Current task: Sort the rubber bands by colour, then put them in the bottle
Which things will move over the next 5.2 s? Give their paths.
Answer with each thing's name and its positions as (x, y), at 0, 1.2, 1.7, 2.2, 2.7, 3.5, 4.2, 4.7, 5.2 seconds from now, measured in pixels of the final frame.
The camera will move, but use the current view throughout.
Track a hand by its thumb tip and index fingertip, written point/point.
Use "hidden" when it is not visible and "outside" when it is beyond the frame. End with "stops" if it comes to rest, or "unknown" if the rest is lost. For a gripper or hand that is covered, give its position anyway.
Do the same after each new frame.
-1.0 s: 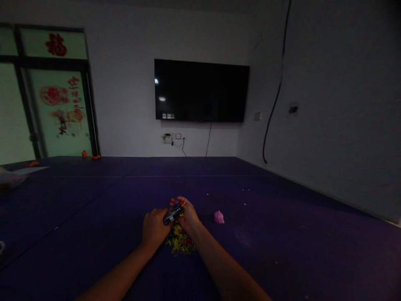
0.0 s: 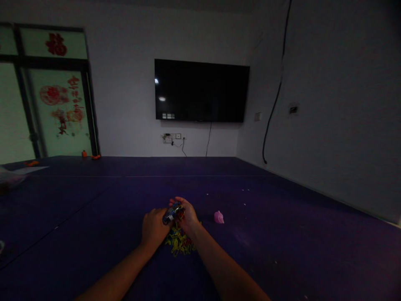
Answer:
small clear plastic bottle: (171, 215) (172, 216) (173, 215) (171, 215) (172, 215) (173, 216) (173, 217) (172, 215) (162, 207)
left hand: (170, 219)/(169, 217) (171, 222)/(171, 214) (171, 222)/(171, 213) (170, 220)/(170, 213) (171, 219)/(169, 218) (170, 222)/(170, 215) (171, 223)/(171, 215) (173, 218)/(171, 213) (170, 208)/(167, 209)
right hand: (178, 208)/(177, 199) (192, 192)/(183, 196) (188, 190)/(179, 195) (178, 195)/(171, 201) (184, 193)/(179, 200) (193, 188)/(184, 193) (193, 186)/(184, 191) (196, 188)/(186, 191) (175, 200)/(172, 212)

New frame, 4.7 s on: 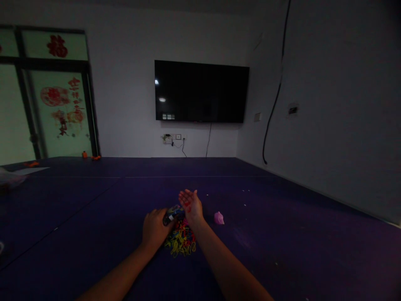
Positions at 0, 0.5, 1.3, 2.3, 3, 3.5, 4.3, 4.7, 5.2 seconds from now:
small clear plastic bottle: (172, 216) (162, 208) (153, 205) (159, 206) (162, 206) (169, 211) (171, 215) stops
bunch of colourful rubber bands: (181, 238) (181, 238) (180, 240) (175, 238) (176, 232) (178, 230) stops
left hand: (173, 219)/(171, 214) (170, 209)/(167, 210) (160, 204)/(155, 205) (166, 206)/(162, 206) (168, 208)/(163, 206) (171, 215)/(168, 207) (168, 220)/(170, 210) stops
right hand: (196, 188)/(186, 192) (175, 201)/(173, 213) (161, 231)/(162, 229) (165, 244)/(171, 218) (171, 221)/(169, 220) (182, 201)/(181, 212) (183, 201)/(183, 212) (181, 202)/(178, 210) (183, 201)/(176, 211)

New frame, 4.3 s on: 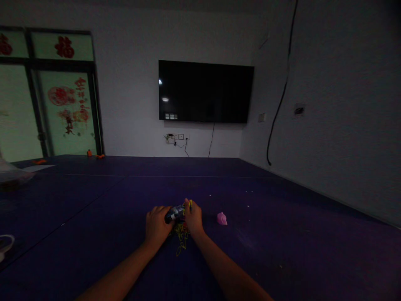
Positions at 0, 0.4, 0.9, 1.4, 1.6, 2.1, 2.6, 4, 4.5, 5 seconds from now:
right hand: (186, 200)/(186, 212) (184, 202)/(181, 210) (186, 201)/(179, 210) (186, 205)/(179, 208) (185, 208)/(178, 208) (184, 210)/(177, 204) (185, 206)/(177, 206) (185, 201)/(177, 205) (189, 201)/(176, 206) (183, 204)/(172, 205)

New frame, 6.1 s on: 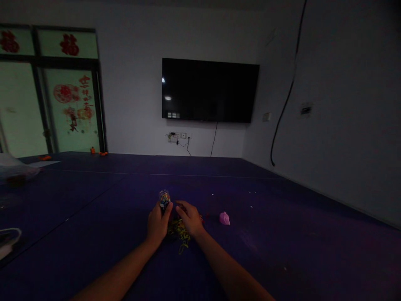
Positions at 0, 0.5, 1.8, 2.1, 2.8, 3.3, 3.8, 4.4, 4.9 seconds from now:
small clear plastic bottle: (164, 202) (159, 201) (160, 201) (163, 201) (165, 202) (175, 210) stops
bunch of colourful rubber bands: (180, 232) (180, 232) (173, 229) (174, 224) (173, 223) (183, 223) stops
left hand: (170, 204)/(169, 207) (165, 201)/(165, 203) (166, 201)/(166, 205) (169, 203)/(168, 207) (172, 203)/(169, 206) (175, 214)/(174, 204) (168, 215)/(171, 203) stops
right hand: (177, 207)/(174, 203) (195, 201)/(190, 207) (167, 246)/(167, 226) (174, 224)/(171, 225) (177, 222)/(173, 222) (184, 211)/(180, 214) (186, 207)/(182, 210) stops

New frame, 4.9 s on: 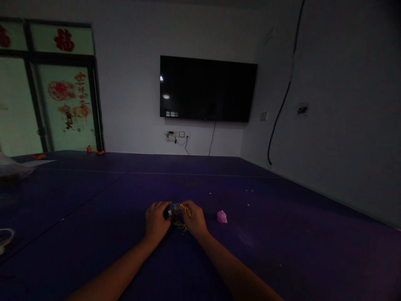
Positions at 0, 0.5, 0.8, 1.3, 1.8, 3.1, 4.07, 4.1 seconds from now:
small clear plastic bottle: (171, 211) (173, 212) (175, 214) (176, 216) stops
left hand: (168, 216)/(172, 204) (170, 216)/(174, 206) (171, 218)/(175, 207) (171, 219)/(177, 207) (173, 220)/(179, 209) (175, 222)/(180, 211) (178, 222)/(180, 209) (178, 222)/(180, 209)
right hand: (182, 209)/(179, 208) (184, 210)/(183, 207) (186, 207)/(184, 208) (190, 202)/(184, 207) (188, 202)/(182, 205) (191, 202)/(182, 197) (192, 199)/(198, 187) (191, 200)/(198, 187)

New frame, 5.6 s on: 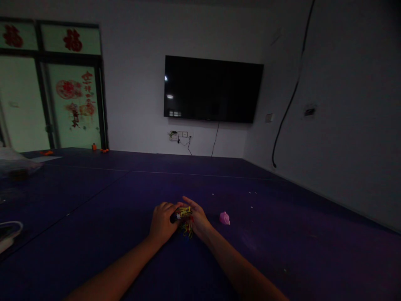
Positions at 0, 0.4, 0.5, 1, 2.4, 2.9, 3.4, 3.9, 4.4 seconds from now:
small clear plastic bottle: (180, 214) (181, 218) (181, 218) (175, 209) (156, 199) (158, 198) (159, 198) (162, 199) (167, 201)
bunch of colourful rubber bands: (188, 227) (186, 231) (186, 231) (185, 229) (176, 219) (175, 220) (176, 222) stops
left hand: (180, 218)/(182, 207) (180, 220)/(186, 210) (181, 221)/(186, 212) (178, 213)/(177, 205) (163, 197)/(160, 202) (165, 198)/(162, 201) (168, 199)/(164, 201) (171, 200)/(167, 202) (174, 203)/(169, 202)
right hand: (184, 209)/(183, 198) (180, 218)/(180, 204) (180, 219)/(179, 206) (185, 204)/(184, 198) (161, 256)/(160, 236) (160, 243)/(157, 233) (169, 227)/(167, 216) (175, 223)/(173, 222) (169, 230)/(173, 216)

